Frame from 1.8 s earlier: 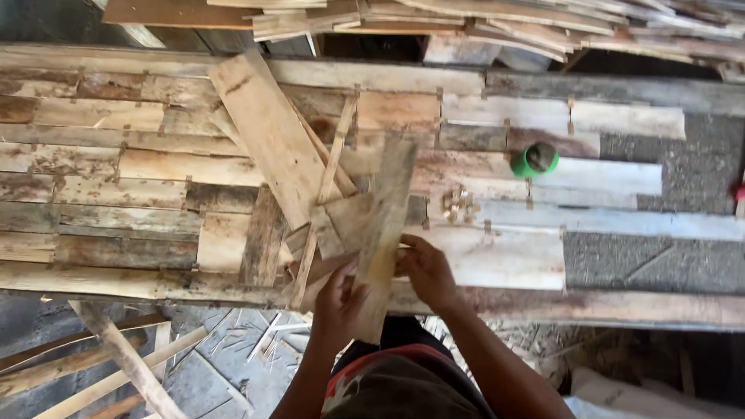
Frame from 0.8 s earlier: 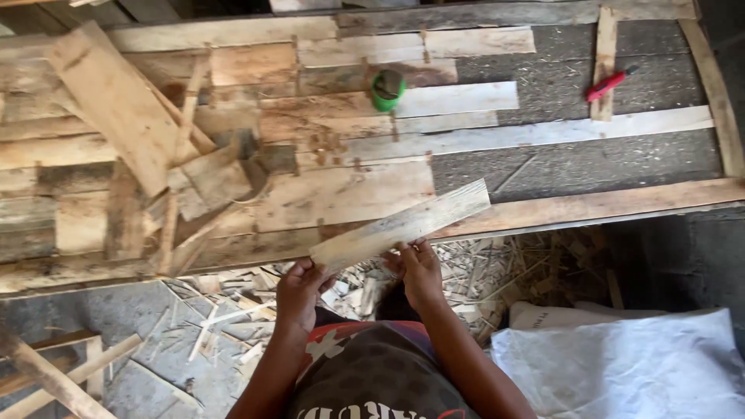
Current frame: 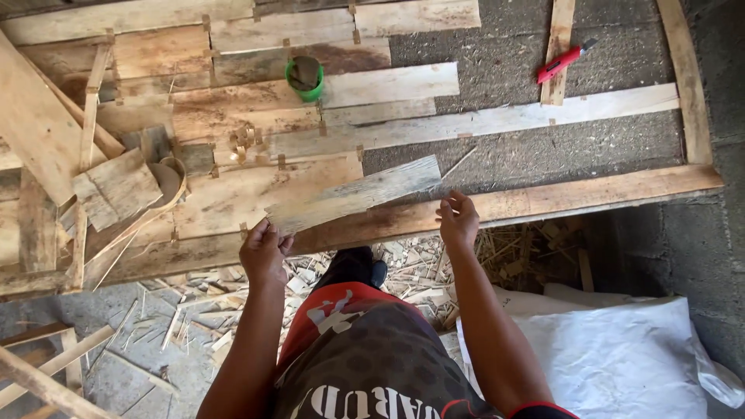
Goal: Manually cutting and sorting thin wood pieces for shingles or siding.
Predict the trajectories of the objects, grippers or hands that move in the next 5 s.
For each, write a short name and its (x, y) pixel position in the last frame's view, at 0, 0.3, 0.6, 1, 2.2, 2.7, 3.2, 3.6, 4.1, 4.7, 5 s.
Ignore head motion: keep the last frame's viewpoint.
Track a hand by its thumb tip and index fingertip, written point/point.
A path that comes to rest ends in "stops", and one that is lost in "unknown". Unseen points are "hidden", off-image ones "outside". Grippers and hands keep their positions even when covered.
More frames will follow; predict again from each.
grey-streaked pale veneer strip: (354, 194) (370, 171) (388, 145) (418, 113) (474, 51) (493, 88) (471, 146) (440, 154) (433, 157) stops
thin wood sliver: (455, 165) (455, 165) (459, 170) (457, 174) (429, 158) (420, 164) (297, 180) (292, 183) (300, 186) stops
left hand: (274, 228)/(270, 219) (292, 193)/(288, 184) (311, 164)/(308, 157) (343, 136)/(338, 130) (417, 167)/(413, 165) (413, 185)/(412, 185) (322, 189)/(315, 189) (332, 176)/(323, 175) (373, 181)/(367, 161) stops
right hand: (444, 203)/(450, 193) (445, 190)/(467, 185) (449, 183)/(473, 178) (448, 193)/(446, 186) (498, 56)/(497, 59) (520, 94)/(518, 95) (500, 147)/(499, 148) (468, 157)/(467, 160) (462, 163)/(460, 165) (459, 165)/(457, 167) (468, 161)/(469, 169)

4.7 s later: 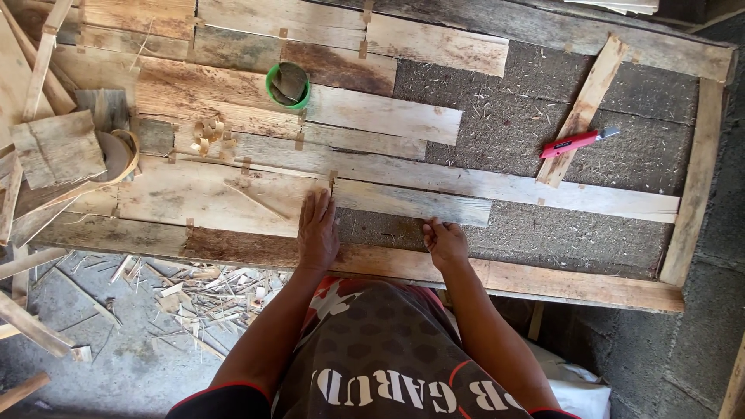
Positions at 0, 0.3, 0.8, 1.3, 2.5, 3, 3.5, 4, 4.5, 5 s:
red utility knife: (575, 142) (575, 142) (575, 142) (575, 142) (600, 137) (623, 162) (614, 152) (608, 156) (584, 151) (565, 139)
brown-stained narrow veneer strip: (581, 111) (581, 111) (581, 111) (581, 111) (581, 111) (581, 111) (583, 110) (594, 106) (509, 136) (492, 167)
left hand: (336, 219)/(332, 196) (336, 219)/(333, 195) (340, 219)/(334, 194) (344, 218)/(339, 192) (339, 223)/(345, 197) (338, 222)/(345, 197) (338, 222)/(343, 198) (336, 222)/(341, 197) (346, 218)/(332, 188) (418, 201)/(409, 167)
right hand: (437, 218)/(435, 219) (446, 221)/(445, 228) (474, 219)/(486, 214) (492, 213)/(504, 208) (579, 139)/(582, 145) (599, 167)/(612, 158) (570, 161)/(590, 159) (554, 148)/(587, 163) (546, 190)/(564, 163) (549, 187)/(552, 157)

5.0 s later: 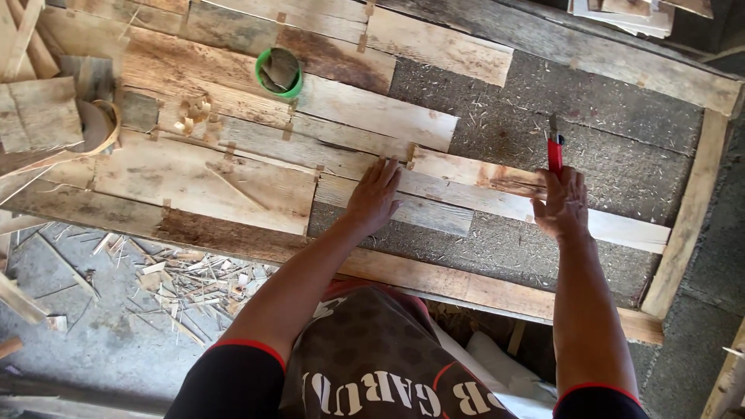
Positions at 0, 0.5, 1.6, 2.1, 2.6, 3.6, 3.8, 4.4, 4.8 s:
red utility knife: (555, 154) (533, 193) (352, 216) (341, 207) (330, 201) stops
brown-stained narrow veneer strip: (480, 173) (465, 200) (463, 214) stops
square greyish veneer piece: (40, 114) (40, 114) (40, 114) (51, 131) (88, 135) (123, 156) stops
long narrow wood slat: (17, 56) (17, 56) (17, 56) (17, 56) (53, 96) (182, 105) stops
left hand: (401, 201)/(395, 166) (376, 203)/(373, 178) (54, 142)/(18, 140) (94, 128)/(25, 121) (98, 134)/(66, 128) (67, 122)/(61, 130) (47, 120)/(48, 131) outside (132, 116)/(123, 111)
right hand: (534, 200)/(540, 170) (512, 236)/(518, 210) (373, 248)/(368, 225) (365, 241)/(361, 222) (358, 236)/(353, 217) stops

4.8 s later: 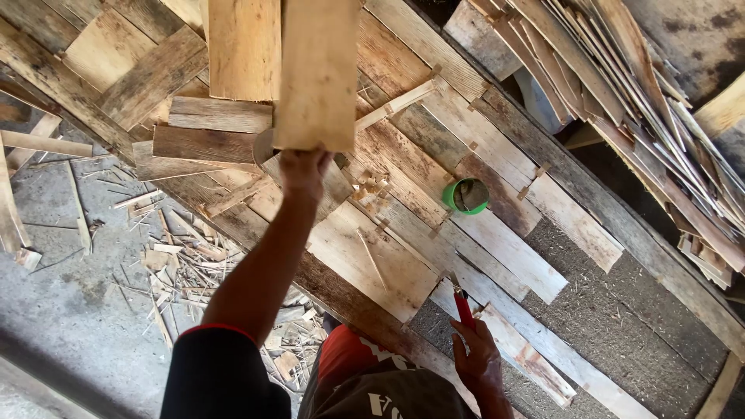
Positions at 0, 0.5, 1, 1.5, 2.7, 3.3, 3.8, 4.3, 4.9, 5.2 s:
red utility knife: (463, 308) (463, 309) (464, 308) (462, 303) (498, 283) (561, 335) (603, 380) (606, 386) (645, 393) (660, 358)
wide pale veneer sheet: (318, 64) (347, 76) (355, 81) (379, 100) stops
wide orange-tan veneer sheet: (244, 47) (244, 47) (244, 47) (244, 47) (428, 109) (591, 292) (636, 362) (642, 375) (644, 350) (655, 311)
left hand: (321, 141)/(311, 130) (343, 171)/(336, 163) (341, 179)/(346, 188) (228, 83)/(201, 67) (389, 217)/(384, 200) (498, 299)/(490, 295) (469, 260)/(473, 259) (487, 286)/(492, 271) (525, 280)/(528, 262) (509, 269)/(518, 242)
right hand: (454, 337)/(454, 321) (455, 335)/(453, 320) (456, 333)/(454, 318) (454, 331)/(453, 316) (463, 307)/(470, 291) (544, 334)/(537, 328) (585, 384)/(583, 372) (586, 392)/(587, 382) (623, 390)/(623, 381) (636, 353)/(640, 348)

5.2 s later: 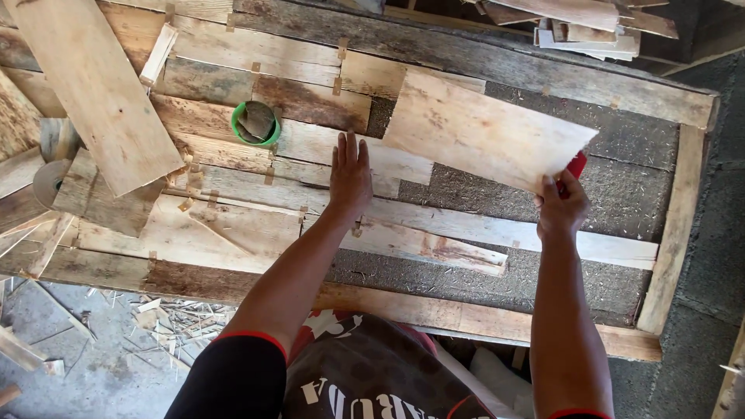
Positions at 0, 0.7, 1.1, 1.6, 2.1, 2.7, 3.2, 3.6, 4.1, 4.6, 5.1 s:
red utility knife: (574, 168) (546, 130) (544, 129) (543, 131) (541, 132) (542, 135) (542, 137) (547, 140) (564, 135) (499, 102) (395, 110)
wide orange-tan veneer sheet: (484, 132) (460, 115) (456, 112) (453, 112) (451, 113) (447, 115) (447, 114) (449, 116) (441, 115) (433, 110) (438, 109)
left hand: (370, 170)/(360, 140) (381, 164)/(370, 132) (381, 161)/(371, 132) (382, 160)/(371, 130) (377, 166)/(373, 136) (371, 171)/(380, 130) (372, 170)/(379, 130) (363, 154)/(380, 130) (354, 159)/(382, 133) (363, 163)/(376, 132) (362, 167)/(374, 134)
right hand: (547, 177)/(551, 169) (520, 143)/(529, 136) (515, 144)/(527, 138) (510, 147)/(523, 142) (510, 149)/(522, 140) (507, 149)/(520, 140) (506, 151)/(521, 140) (523, 151)/(528, 140) (539, 153)/(534, 149) (494, 121)/(506, 97) (401, 116)/(400, 108)

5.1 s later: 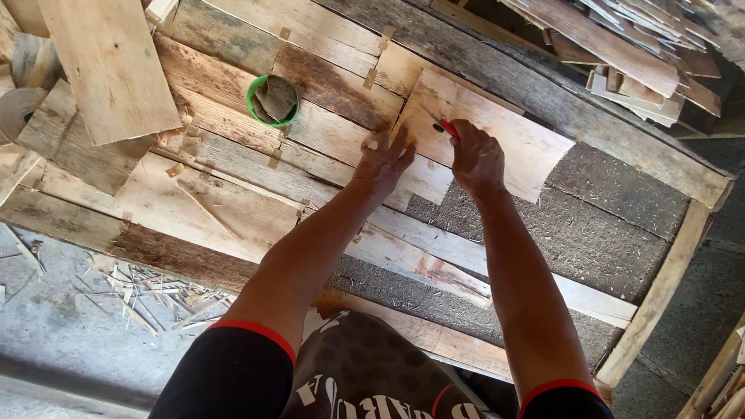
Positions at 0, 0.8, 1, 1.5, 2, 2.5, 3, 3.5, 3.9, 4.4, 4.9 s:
red utility knife: (448, 128) (440, 116) (439, 116) (434, 111) (438, 114) (464, 130) (581, 158) (558, 214) (539, 194) (537, 190) (534, 197)
wide orange-tan veneer sheet: (489, 134) (492, 134) (492, 134) (499, 137) (500, 138) (505, 136) (545, 176) (500, 241) (504, 233) stops
left hand: (391, 172)/(413, 142) (392, 170)/(414, 142) (389, 170)/(414, 140) (391, 168)/(413, 140) (386, 168)/(412, 134) (448, 174)/(436, 161) (512, 176)/(511, 173) (498, 197)/(487, 201) (477, 281)/(494, 258) (456, 303)/(486, 276) (455, 301)/(483, 276)
right hand: (453, 136)/(454, 127) (457, 131)/(448, 115) (458, 133)/(448, 115) (451, 126)/(446, 115) (456, 127)/(452, 119) (479, 148)/(477, 138) (601, 180)/(601, 158) (555, 224)/(572, 202) (524, 224)/(552, 191) (521, 223)/(549, 190) (520, 227)/(544, 195)

